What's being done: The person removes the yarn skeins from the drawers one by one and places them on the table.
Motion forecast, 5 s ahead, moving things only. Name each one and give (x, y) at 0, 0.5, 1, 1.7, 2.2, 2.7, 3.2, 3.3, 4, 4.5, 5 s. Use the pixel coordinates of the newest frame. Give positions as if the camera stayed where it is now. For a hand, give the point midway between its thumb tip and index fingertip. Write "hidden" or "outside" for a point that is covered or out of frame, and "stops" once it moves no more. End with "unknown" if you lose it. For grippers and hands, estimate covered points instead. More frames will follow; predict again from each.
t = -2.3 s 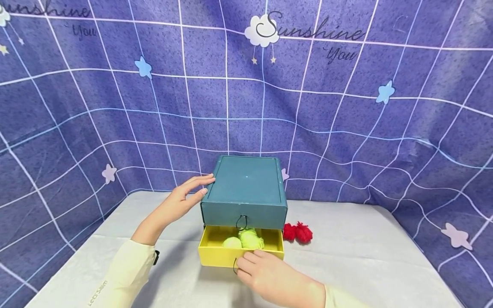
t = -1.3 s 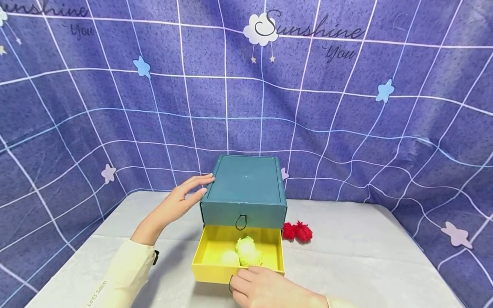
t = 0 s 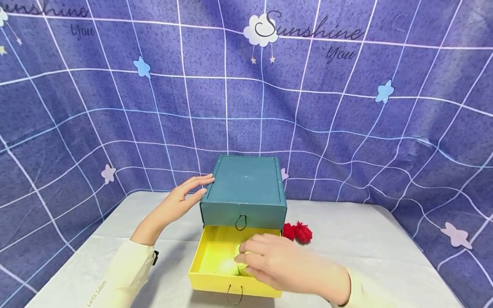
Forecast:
larger fluffy yellow-green yarn skein: (243, 264) (247, 262) (249, 263) (251, 261) (255, 257) (272, 246) (300, 233) (305, 230) (322, 224) (320, 233) (319, 235)
right hand: (236, 269) (237, 264) (240, 266) (242, 262) (246, 258) (263, 250) (291, 236) (297, 233) (312, 224) (311, 231) (309, 233)

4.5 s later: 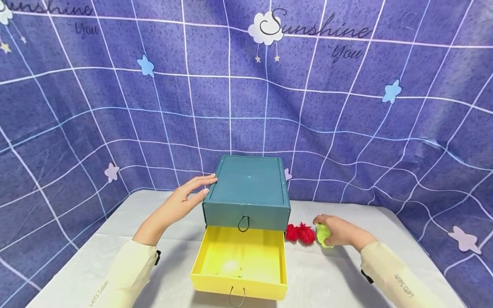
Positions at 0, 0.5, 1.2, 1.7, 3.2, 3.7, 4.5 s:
small yellow-green yarn ball: (230, 269) (230, 269) (230, 269) (230, 269) (233, 270) (236, 268) (244, 264)
right hand: (315, 233) (313, 234) (310, 230) (307, 215) (228, 273) (232, 272) (238, 267)

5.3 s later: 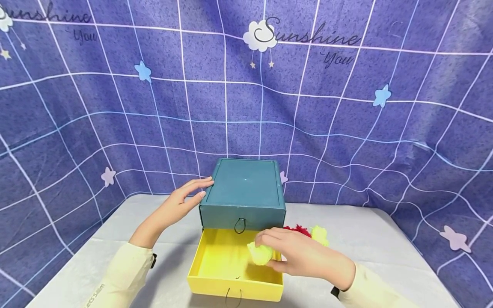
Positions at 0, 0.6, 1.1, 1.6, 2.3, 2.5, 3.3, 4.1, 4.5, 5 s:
small yellow-green yarn ball: (261, 253) (286, 244) (312, 232) (328, 224) (334, 234) (335, 236) stops
right hand: (258, 256) (282, 248) (307, 236) (322, 225) (328, 236) (327, 238) (326, 235) (304, 220) (254, 265) outside

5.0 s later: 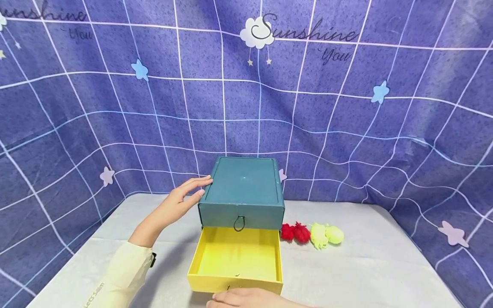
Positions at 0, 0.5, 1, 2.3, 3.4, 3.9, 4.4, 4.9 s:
yellow drawer with loop handle: (236, 261) (236, 258) (239, 247) (240, 238) stops
yellow drawer with loop handle: hidden hidden hidden (239, 255) (239, 264) (237, 271) (236, 278) (236, 278)
round lavender yarn ball: hidden hidden hidden hidden (254, 259) (254, 259) (254, 259) (251, 269)
right hand: outside outside (222, 289) (238, 271) (232, 304) unknown

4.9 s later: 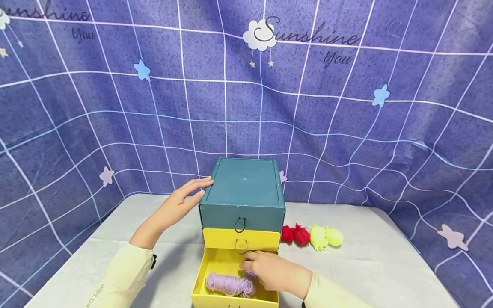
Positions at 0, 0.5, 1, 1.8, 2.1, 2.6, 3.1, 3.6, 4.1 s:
round lavender yarn ball: (252, 270) (254, 271) (252, 272) (269, 263) (290, 255) (331, 239) (349, 230) (349, 236) (349, 238)
right hand: (243, 272) (248, 278) (245, 279) (263, 269) (282, 262) (322, 241) (340, 233) (341, 241) (339, 240)

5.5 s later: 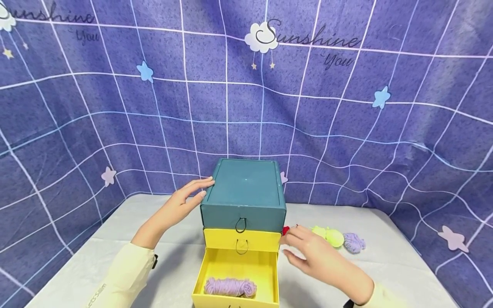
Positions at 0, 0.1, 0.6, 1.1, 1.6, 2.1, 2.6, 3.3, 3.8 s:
long lavender yarn skein: (230, 287) (230, 287) (230, 287) (229, 287) (230, 286) (234, 282) (250, 274) (295, 260) (333, 245)
right hand: (276, 249) (270, 254) (239, 280) (227, 284) (230, 288) (238, 280) (254, 271) (299, 261) (337, 249)

